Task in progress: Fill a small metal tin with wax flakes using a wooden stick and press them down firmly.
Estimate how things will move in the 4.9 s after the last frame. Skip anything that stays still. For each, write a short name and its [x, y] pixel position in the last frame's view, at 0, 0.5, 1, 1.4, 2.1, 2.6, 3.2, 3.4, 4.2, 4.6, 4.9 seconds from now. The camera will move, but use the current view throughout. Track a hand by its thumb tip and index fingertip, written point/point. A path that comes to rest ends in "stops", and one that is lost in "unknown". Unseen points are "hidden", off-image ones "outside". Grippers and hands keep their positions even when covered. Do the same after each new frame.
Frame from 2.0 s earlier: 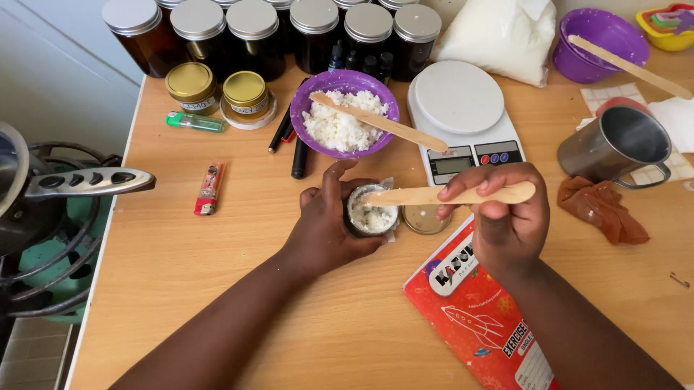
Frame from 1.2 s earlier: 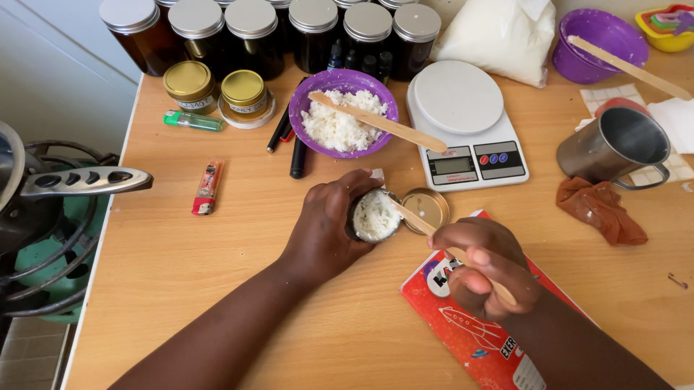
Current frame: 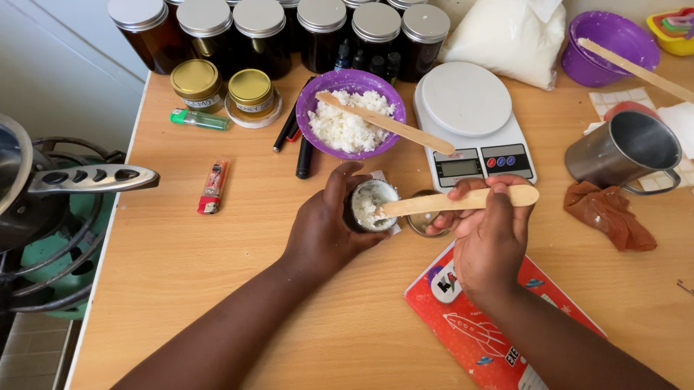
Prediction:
flat wooden stick: [458, 202] [462, 191] [475, 182] [473, 164] [415, 166] [426, 164] [450, 149] [457, 136] [460, 215] [454, 192] [462, 234]
left hand: [390, 239]/[359, 165] [387, 234]/[355, 160] [391, 242]/[354, 161] [398, 249]/[358, 161] [393, 236]/[346, 161] [393, 236]/[346, 169] [392, 253]/[361, 172] [389, 248]/[360, 170] [388, 244]/[353, 168] [389, 245]/[357, 175] [391, 244]/[366, 186]
right hand: [496, 187]/[493, 185] [511, 174]/[508, 171] [535, 167]/[527, 164] [534, 162]/[527, 158] [443, 184]/[438, 177] [451, 190]/[442, 180] [485, 162]/[483, 150] [505, 150]/[500, 139] [492, 225]/[493, 202] [489, 196]/[452, 195] [493, 261]/[461, 232]

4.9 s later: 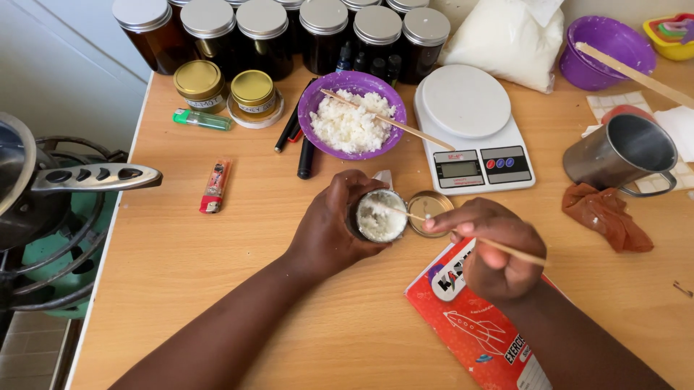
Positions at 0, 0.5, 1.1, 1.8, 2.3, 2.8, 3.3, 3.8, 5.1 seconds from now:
small metal tin: [380, 217] [385, 222] [375, 210] [369, 203] [371, 205] [371, 210] [370, 209] [370, 209] [378, 216]
flat wooden stick: [463, 234] [470, 222] [463, 223] [455, 200] [480, 188] [451, 161] [438, 172] [472, 157] [454, 224]
left hand: [392, 244]/[367, 186] [394, 246]/[375, 195] [387, 239]/[362, 186] [385, 231]/[351, 179] [391, 236]/[354, 173] [402, 243]/[352, 163] [396, 240]/[346, 163] [388, 238]/[351, 166] [390, 244]/[368, 194]
right hand: [493, 260]/[462, 231] [496, 222]/[469, 211] [495, 204]/[481, 217] [488, 183]/[477, 190] [523, 168]/[509, 174] [483, 164]/[472, 158] [460, 191]/[438, 185] [539, 154]/[496, 153] [459, 242]/[423, 242]

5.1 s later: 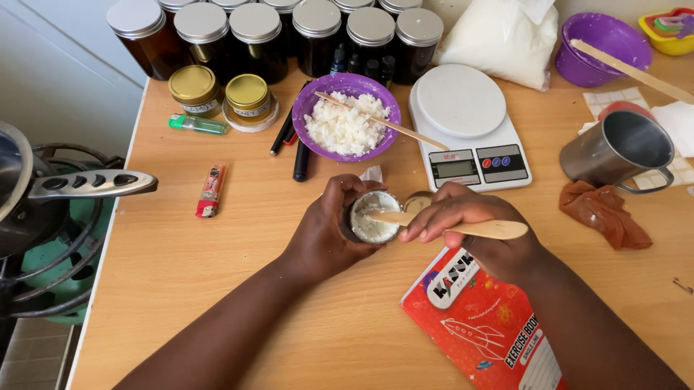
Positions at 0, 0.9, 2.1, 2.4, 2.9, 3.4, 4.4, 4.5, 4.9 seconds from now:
small metal tin: [373, 218] [378, 222] [373, 213] [370, 208] [366, 209] stops
flat wooden stick: [447, 224] [451, 237] [457, 213] [452, 207] [459, 197] [476, 178] [303, 103] [299, 115] [304, 120]
flat wooden stick: [382, 120] [382, 120] [382, 120] [382, 120] [382, 120] [382, 120] [382, 120] [372, 118] [385, 106]
left hand: [386, 245]/[363, 195] [389, 243]/[371, 201] [386, 237]/[361, 194] [384, 234]/[356, 188] [385, 239]/[348, 180] [367, 216]/[321, 173] [300, 89]/[268, 66] [293, 87]/[271, 72] [308, 79]/[311, 83]
right hand: [451, 243]/[417, 243] [451, 260]/[418, 244] [465, 192]/[448, 207] [465, 188]/[449, 202] [479, 178]/[462, 190] [493, 165]/[478, 165] [396, 133]/[396, 97] [401, 154]/[401, 117] [415, 131]/[405, 144]

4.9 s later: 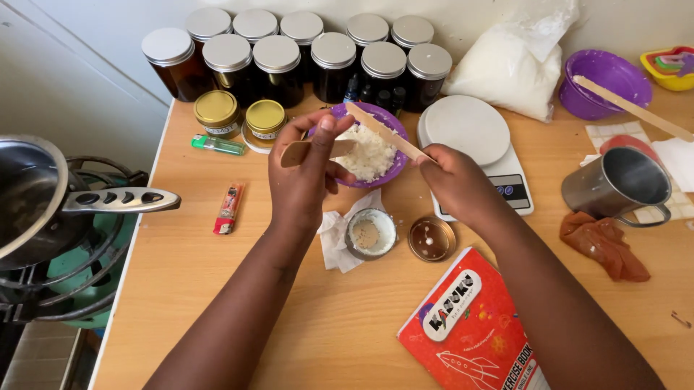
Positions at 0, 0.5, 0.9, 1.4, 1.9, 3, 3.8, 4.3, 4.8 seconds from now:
flat wooden stick: [320, 152] [307, 163] [320, 163] [310, 157] [311, 151] [311, 155] [312, 168] [314, 169] [305, 162]
flat wooden stick: [395, 140] [390, 133] [379, 132] [375, 139] [415, 144] [411, 158] [391, 156] [394, 154] [405, 160]
left hand: [326, 117]/[327, 116] [314, 132]/[321, 149] [327, 137]/[335, 153] [284, 126]/[325, 133] [276, 123]/[312, 132] [281, 127]/[307, 148] [315, 152]/[324, 171] [313, 151]/[323, 171] [303, 138]/[326, 165]
right hand: [422, 160]/[412, 172] [421, 154]/[407, 169] [397, 158]/[392, 147] [393, 169]/[390, 162] [439, 172]/[426, 164] [450, 194]/[430, 166] [411, 160]/[434, 199] [411, 162]/[432, 195] [419, 158]/[423, 192]

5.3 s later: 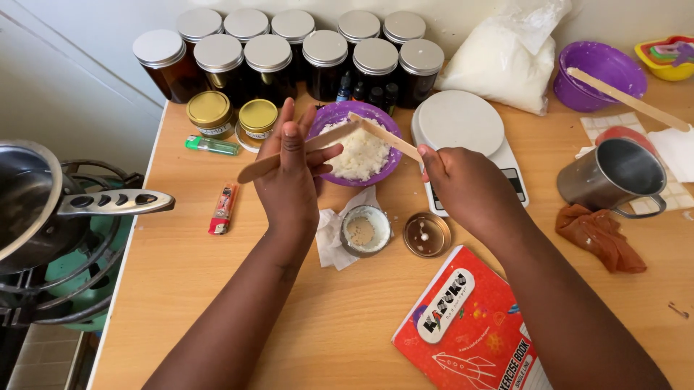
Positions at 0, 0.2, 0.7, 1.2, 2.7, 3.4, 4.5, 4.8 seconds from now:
flat wooden stick: [299, 151] [298, 148] [296, 143] [308, 158] [285, 157] [299, 168] [352, 212] [343, 203]
flat wooden stick: [398, 144] [396, 143] [374, 143] [359, 153] [376, 144] [366, 150] [390, 131] [404, 138]
left hand: [288, 121]/[287, 101] [284, 124]/[290, 103] [260, 133]/[295, 122] [322, 151]/[310, 161] [288, 158]/[283, 164] [286, 140]/[301, 177] [397, 198]/[389, 204] [382, 184]/[381, 193]
right hand: [425, 145]/[428, 185] [423, 145]/[425, 184] [405, 157]/[414, 192] [391, 167]/[409, 198] [397, 159]/[412, 183] [388, 171]/[402, 190] [418, 140]/[415, 157] [437, 144]/[438, 166]

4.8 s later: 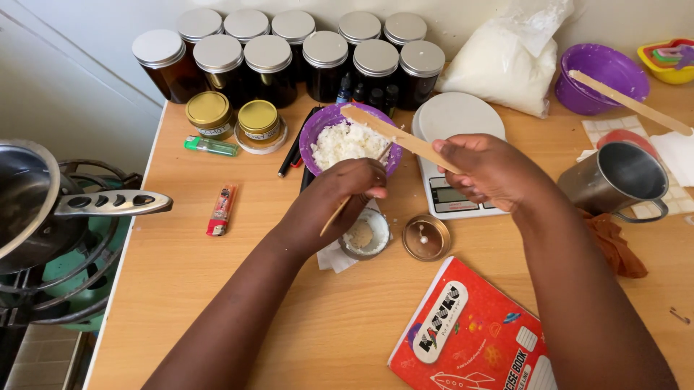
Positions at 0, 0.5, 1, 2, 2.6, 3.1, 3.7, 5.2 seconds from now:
flat wooden stick: [343, 205] [331, 159] [343, 173] [322, 157] [314, 146] [314, 158] [292, 148] [322, 153]
flat wooden stick: [406, 140] [430, 144] [381, 123] [389, 133] [408, 131] [390, 144] [379, 145] [415, 131]
left hand: [382, 187]/[382, 195] [346, 158]/[347, 167] [361, 169]/[356, 184] [335, 144]/[338, 160] [328, 138]/[312, 143] [306, 129]/[315, 159] [246, 129]/[289, 142] [349, 160]/[347, 148]
right hand: [439, 147]/[439, 169] [464, 140]/[463, 162] [426, 164]/[424, 164] [447, 175]/[436, 171] [445, 154]/[470, 188] [428, 157]/[460, 201] [410, 162]/[419, 193] [460, 135]/[464, 177]

